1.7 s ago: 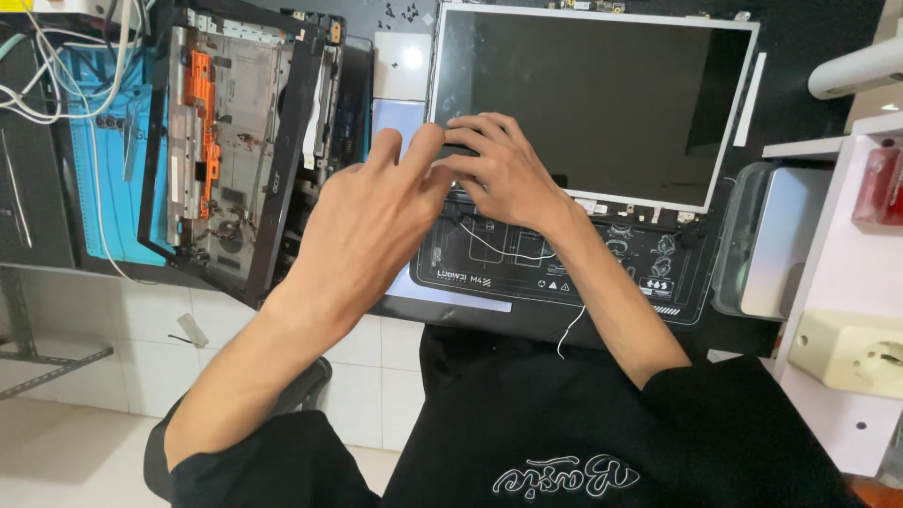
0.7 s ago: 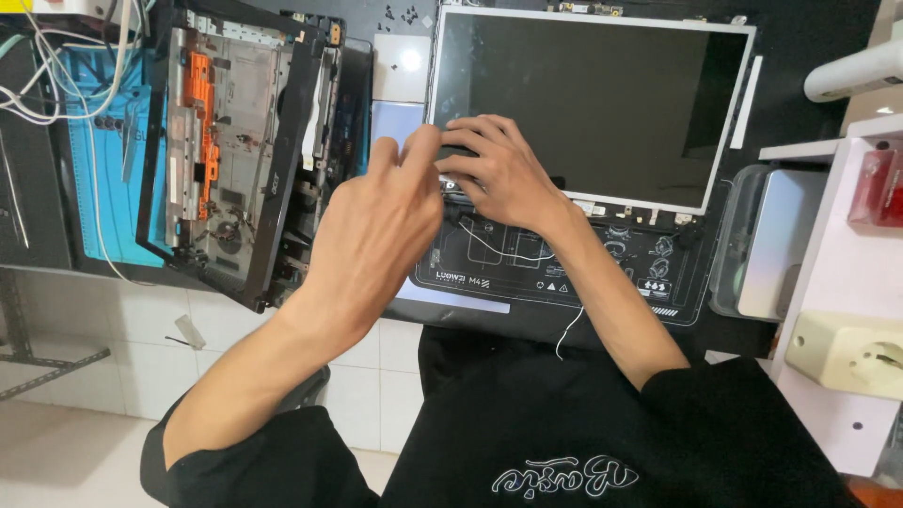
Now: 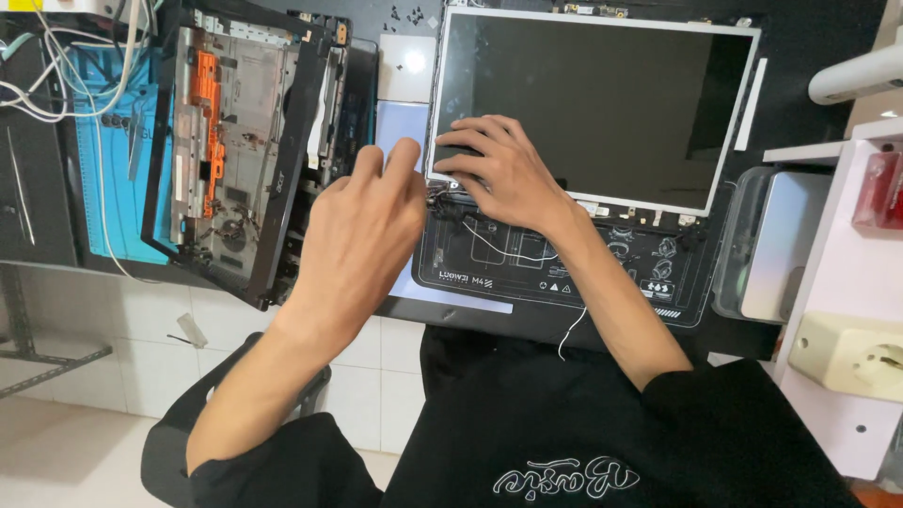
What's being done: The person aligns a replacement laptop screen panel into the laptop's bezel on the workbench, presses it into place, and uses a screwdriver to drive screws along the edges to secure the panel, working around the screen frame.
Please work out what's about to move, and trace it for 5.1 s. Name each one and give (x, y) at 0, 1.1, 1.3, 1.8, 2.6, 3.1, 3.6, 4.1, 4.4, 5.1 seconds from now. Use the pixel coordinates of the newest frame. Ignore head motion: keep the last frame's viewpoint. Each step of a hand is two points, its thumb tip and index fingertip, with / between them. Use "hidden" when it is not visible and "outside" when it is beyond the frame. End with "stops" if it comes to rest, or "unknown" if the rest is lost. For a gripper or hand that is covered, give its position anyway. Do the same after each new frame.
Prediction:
black-handled screwdriver: hidden (375, 44) (379, 40) (380, 128) (388, 147) (395, 144) (379, 162) (380, 189) (401, 187) (397, 186)
left hand: (402, 206)/(397, 193) (363, 49)/(348, 58) (368, 48)/(351, 53) (352, 122)/(344, 129) (354, 150)/(350, 137) (364, 146)/(360, 136) (358, 165)/(348, 156) (372, 190)/(348, 202) (383, 199)/(380, 188) (383, 195)/(377, 180)
right hand: (457, 178)/(443, 169) (459, 174)/(445, 165) (460, 174)/(445, 165) (468, 142)/(465, 97) (488, 129)/(481, 126) (499, 121)/(489, 117) (469, 149)/(465, 106) (454, 186)/(446, 166) (454, 186)/(447, 170) (467, 183)/(447, 181)

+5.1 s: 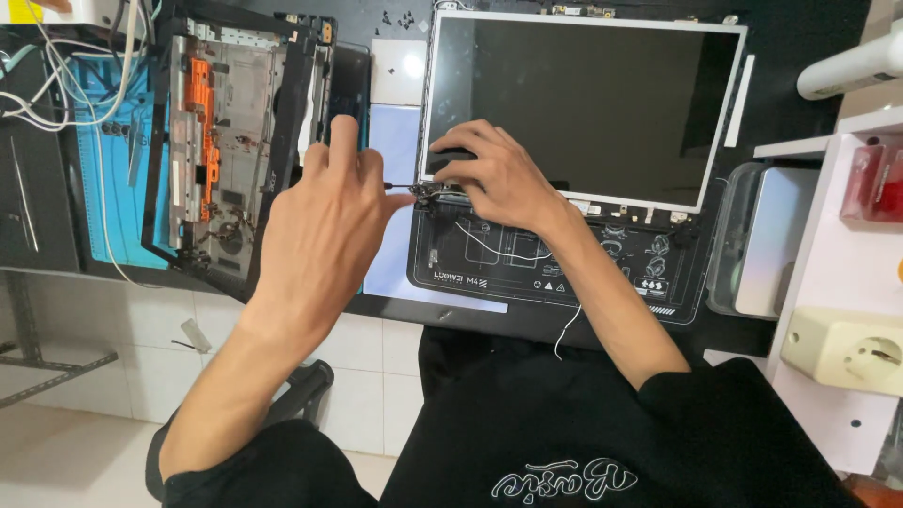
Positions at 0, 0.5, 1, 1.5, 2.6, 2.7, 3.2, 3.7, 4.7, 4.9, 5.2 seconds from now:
black-handled screwdriver: (389, 186) (398, 184) (407, 182) (407, 184) hidden hidden (411, 187) (407, 184) hidden hidden hidden
left hand: (376, 195)/(370, 180) (382, 193)/(378, 187) (387, 188)/(374, 187) (373, 185)/(365, 185) (391, 195)/(378, 196) (390, 191)/(379, 191) (373, 192)/(365, 198) (374, 187)/(370, 188) (383, 199)/(377, 201) (383, 199)/(378, 201) (388, 197)/(385, 197)

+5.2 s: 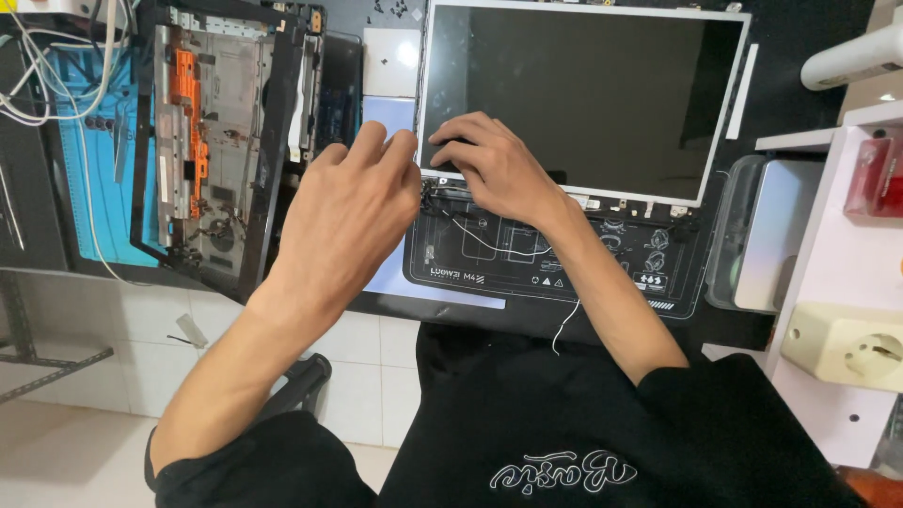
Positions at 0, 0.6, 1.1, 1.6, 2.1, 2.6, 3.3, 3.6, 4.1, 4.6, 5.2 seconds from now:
black-handled screwdriver: hidden (389, 184) hidden hidden hidden (401, 184) (394, 186) (372, 170) (330, 140) (398, 155) (404, 176)
left hand: (380, 192)/(376, 193) (362, 198)/(355, 196) (370, 202)/(367, 195) (376, 203)/(375, 197) (385, 199)/(379, 199) (368, 199)/(364, 195) (377, 192)/(355, 192) (376, 204)/(370, 204) (323, 148)/(299, 163) (384, 178)/(395, 188) (392, 198)/(405, 201)
right hand: (461, 164)/(443, 162) (461, 170)/(441, 171) (459, 169)/(441, 169) (458, 170)/(441, 169) (459, 170)/(442, 168) (460, 171)/(442, 169) (459, 172)/(442, 170) (458, 172)/(442, 169) (451, 179)/(438, 171) (451, 189)/(443, 175) (446, 186)/(438, 175)

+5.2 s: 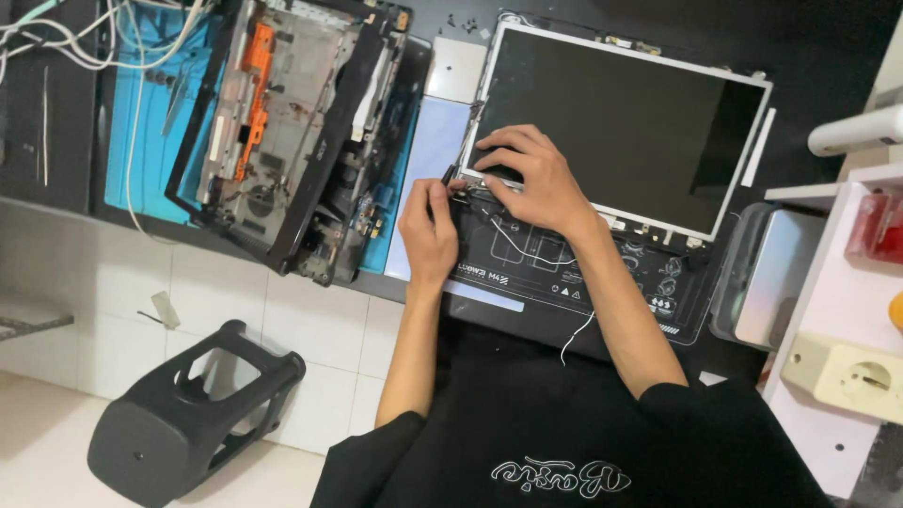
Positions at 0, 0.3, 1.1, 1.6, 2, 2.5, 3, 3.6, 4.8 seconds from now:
black-handled screwdriver: (453, 167) (445, 174) (329, 248) (233, 195) (252, 188) (213, 192) (291, 195) (569, 189) (668, 295)
metal hinge with long thin bracket: (308, 141) (308, 141) (308, 141) (312, 140) (313, 140) (323, 152) (360, 137) (665, 171) (725, 206)
left hand: (438, 184)/(447, 191) (432, 189)/(440, 194) (334, 246)/(333, 242) (265, 207)/(250, 212) (264, 195)/(264, 214) (224, 201)/(236, 216) (292, 195)/(299, 209) (555, 197)/(552, 187) (635, 280)/(673, 269)
right hand: (489, 184)/(484, 171) (496, 162)/(485, 166) (281, 40)/(262, 39) (341, 78)/(336, 78) (343, 81)/(338, 81) (337, 84)/(323, 77) (454, 84)/(441, 68) (695, 176)/(685, 157) (731, 230)/(743, 205)

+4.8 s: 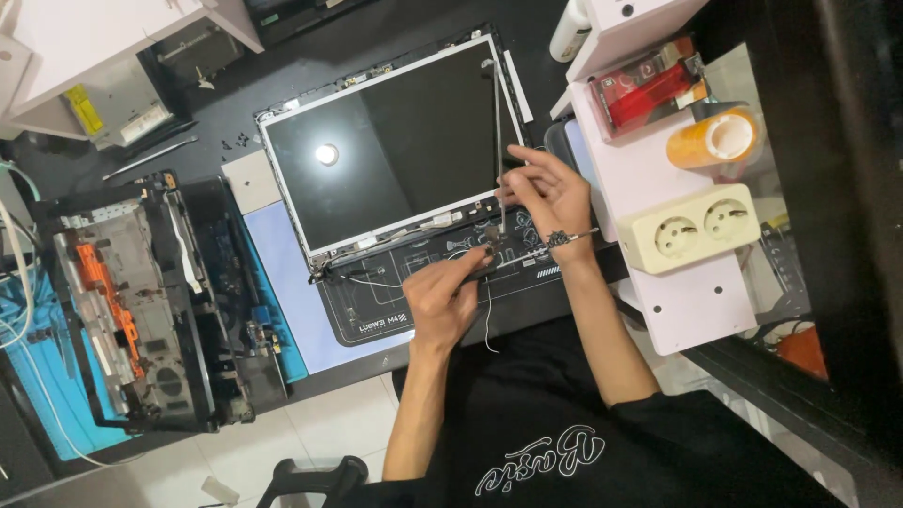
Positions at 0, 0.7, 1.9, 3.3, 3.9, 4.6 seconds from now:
black-handled screwdriver: (497, 267) (534, 221) (256, 238) (420, 2) (408, 1) (435, 19)
metal hinge with long thin bracket: (499, 162) (513, 132) (514, 130) (482, 115) stops
left hand: (469, 272)/(479, 248) (506, 225)/(516, 204) (272, 241)/(286, 231) (427, 13)/(443, 24) (416, 13)/(428, 27) (434, 34)/(445, 30)
right hand: (514, 178)/(511, 151) (532, 209)/(523, 175) (514, 207)/(512, 188) (499, 200)/(501, 182) stops

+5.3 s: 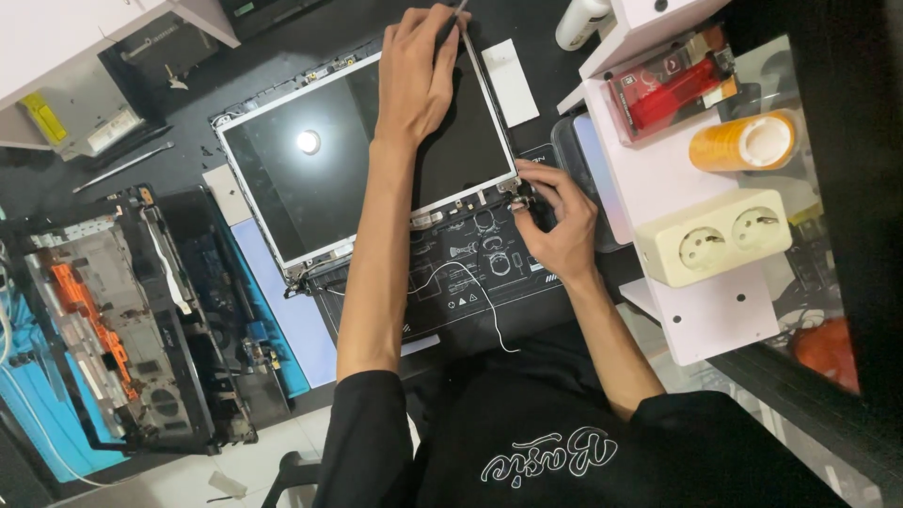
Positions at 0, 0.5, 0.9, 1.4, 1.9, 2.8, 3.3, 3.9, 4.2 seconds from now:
black-handled screwdriver: (451, 21) (441, 19) (442, 20) (438, 26) (439, 28) (432, 32) stops
right hand: (518, 203)/(523, 171) (522, 207)/(520, 184) (523, 206)/(521, 192) (522, 208)/(521, 195) (522, 208)/(517, 176) (529, 207)/(519, 188) (536, 209)/(517, 189) (537, 211)/(520, 197) (535, 212)/(521, 197)

